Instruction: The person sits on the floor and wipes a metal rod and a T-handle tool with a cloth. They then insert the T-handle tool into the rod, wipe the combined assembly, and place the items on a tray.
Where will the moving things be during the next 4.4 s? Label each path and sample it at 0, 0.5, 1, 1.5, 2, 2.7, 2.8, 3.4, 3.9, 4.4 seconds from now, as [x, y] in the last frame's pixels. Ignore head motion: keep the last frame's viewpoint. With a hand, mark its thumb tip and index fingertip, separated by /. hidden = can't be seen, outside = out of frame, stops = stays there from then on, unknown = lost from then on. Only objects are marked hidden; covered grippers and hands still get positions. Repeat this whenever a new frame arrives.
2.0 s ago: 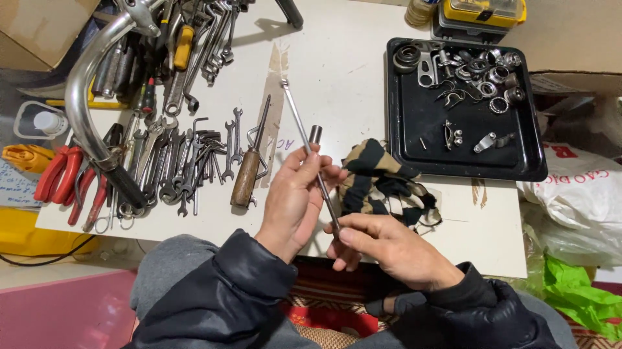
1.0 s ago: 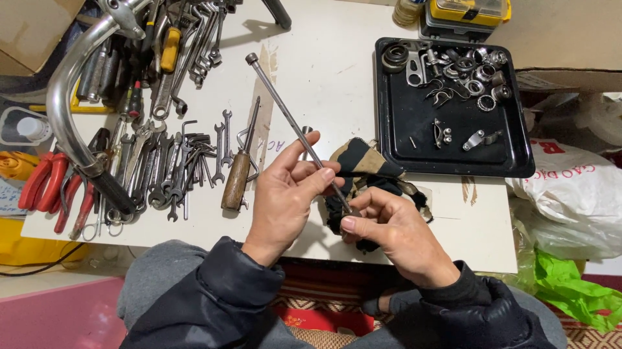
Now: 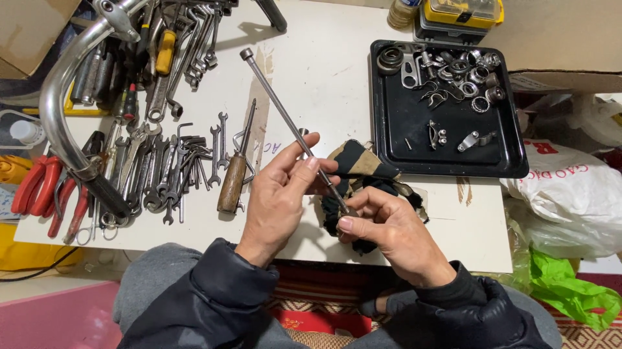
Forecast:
long thin steel bolt with end nut: [299, 136] [280, 144] [283, 143] [281, 146] [284, 149] [283, 148] [286, 150] [293, 152] [286, 148] [284, 147]
left hand: [313, 161]/[315, 136] [312, 156]/[304, 156] [305, 155]/[303, 149] [307, 155]/[307, 145] [311, 157]/[310, 154] [311, 161]/[311, 159] [309, 162]/[311, 148] [306, 160]/[308, 159] stops
right hand: [341, 221]/[341, 212] [344, 216]/[344, 205] [348, 212]/[347, 203] [348, 212]/[349, 200] [351, 207]/[356, 191] [358, 210]/[360, 190] [357, 210]/[359, 190] [358, 212]/[361, 190] [356, 211]/[361, 188] [363, 208]/[359, 192]

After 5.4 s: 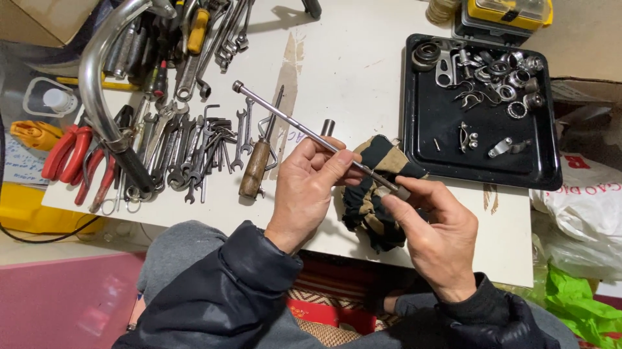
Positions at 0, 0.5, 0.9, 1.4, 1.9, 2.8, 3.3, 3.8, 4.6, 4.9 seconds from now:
long thin steel bolt with end nut: [320, 141] [321, 141] [322, 145] [324, 147] [330, 149] [323, 143] [316, 140] [306, 137] [318, 141] [312, 139]
black and tan striped cloth: [380, 190] [380, 190] [380, 190] [380, 190] [380, 190] [380, 190] [380, 190] [412, 173] [401, 185] [414, 180]
left hand: [345, 158]/[345, 147] [346, 158]/[345, 146] [346, 157]/[344, 154] [344, 158]/[344, 151] [346, 160]/[348, 147] [344, 157]/[344, 145] [336, 148]/[333, 143] [328, 143]/[325, 141] [351, 157]/[346, 152] [339, 148]/[333, 147]
right hand: [389, 206]/[396, 184] [403, 192]/[389, 192] [391, 202]/[401, 181] [397, 200]/[401, 186] [417, 184]/[397, 205] [404, 195]/[403, 170] [376, 208]/[388, 191] [434, 167]/[433, 173] [408, 176]/[409, 164] [436, 181]/[434, 167]

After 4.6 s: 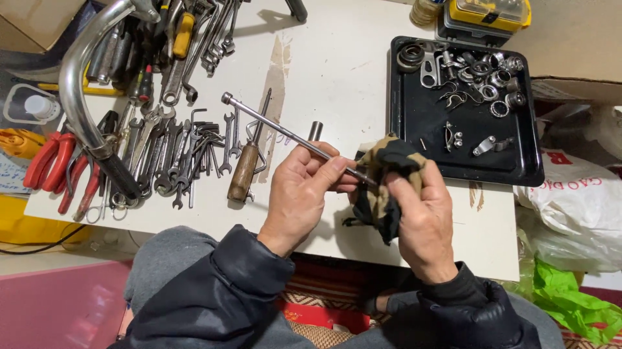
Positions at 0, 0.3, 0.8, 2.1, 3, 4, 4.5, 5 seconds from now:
black and tan striped cloth: [388, 185] [400, 180] [384, 192] [369, 192] [389, 192] [380, 201] [408, 190] [412, 189]
left hand: [338, 159]/[333, 154] [326, 150]/[321, 150] [340, 161]/[334, 159] [326, 154]/[322, 155] [338, 155]/[334, 156] [325, 156]/[325, 149] stops
right hand: [394, 176]/[395, 164] [421, 181]/[419, 167] [386, 178]/[399, 160] [366, 195]/[374, 196] [405, 154]/[409, 156] [387, 192]/[381, 181] [415, 185]/[434, 173] [363, 211]/[357, 200]

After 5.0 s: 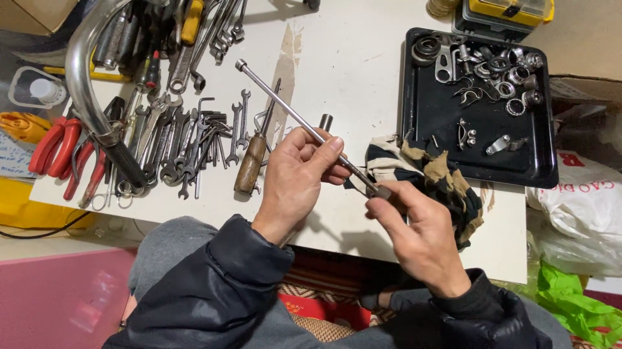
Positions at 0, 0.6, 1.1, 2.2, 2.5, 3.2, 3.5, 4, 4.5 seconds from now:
long thin steel bolt with end nut: [312, 130] [313, 130] [319, 132] [320, 136] stops
left hand: [336, 146]/[335, 144] [338, 146]/[340, 144] [342, 148]/[343, 146] [340, 153]/[341, 149] [341, 155]/[342, 150] [343, 158]/[345, 153] stops
right hand: [374, 206]/[368, 195] [394, 191]/[373, 186] [370, 211]/[374, 189] [367, 218]/[373, 191] [384, 199]/[359, 197] [385, 197]/[356, 200] [389, 193]/[359, 212] [367, 221]/[366, 201] [372, 210]/[359, 210]

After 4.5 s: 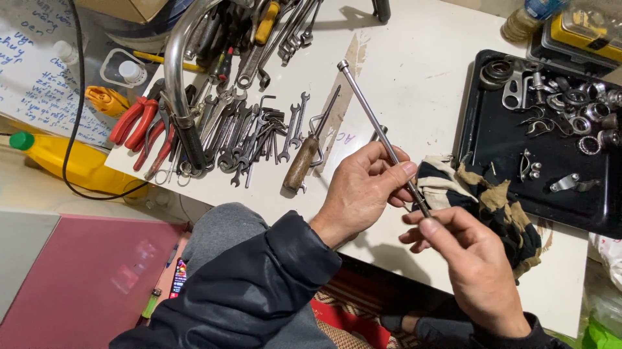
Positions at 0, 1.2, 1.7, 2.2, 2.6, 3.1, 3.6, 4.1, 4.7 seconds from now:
left hand: [408, 170]/[410, 166] [411, 170]/[411, 167] [409, 170]/[414, 164] [416, 162]/[418, 143] [404, 159]/[403, 141] [396, 150]/[399, 145] [397, 147]/[398, 136] [388, 149]/[394, 133] [388, 147]/[394, 130]
right hand: [428, 226]/[414, 224] [435, 221]/[399, 232] [444, 219]/[408, 215] [434, 221]/[410, 227] [439, 220]/[408, 239] [415, 227]/[410, 226] [420, 225]/[409, 229] [430, 223]/[409, 230] [433, 223]/[411, 229]

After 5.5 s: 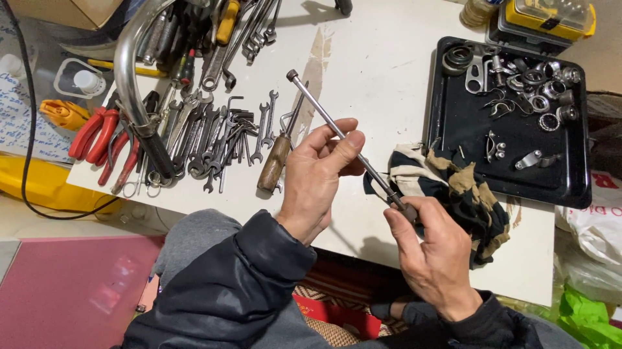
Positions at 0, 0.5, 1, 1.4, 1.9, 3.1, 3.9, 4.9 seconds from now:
long thin steel bolt with end nut: [350, 145] [350, 143] [356, 146] [395, 135] [424, 125] [463, 137] [469, 188] [437, 216]
slotted metal tube: [346, 130] [346, 130] [346, 130] [346, 130] [348, 184] [348, 124] [335, 144] [403, 209]
left hand: [356, 140]/[357, 126] [356, 139]/[350, 136] [364, 148]/[366, 138] [350, 166]/[331, 160] [346, 184]/[340, 159] [339, 142]/[336, 126] [332, 157]/[342, 141] [374, 220]/[388, 203]
right hand: [390, 214]/[395, 205] [388, 217]/[387, 215] [397, 213]/[374, 217] [421, 197]/[398, 201] [448, 195]/[425, 197] [501, 208]/[487, 200] [538, 239]/[529, 229] [490, 243]/[486, 211]

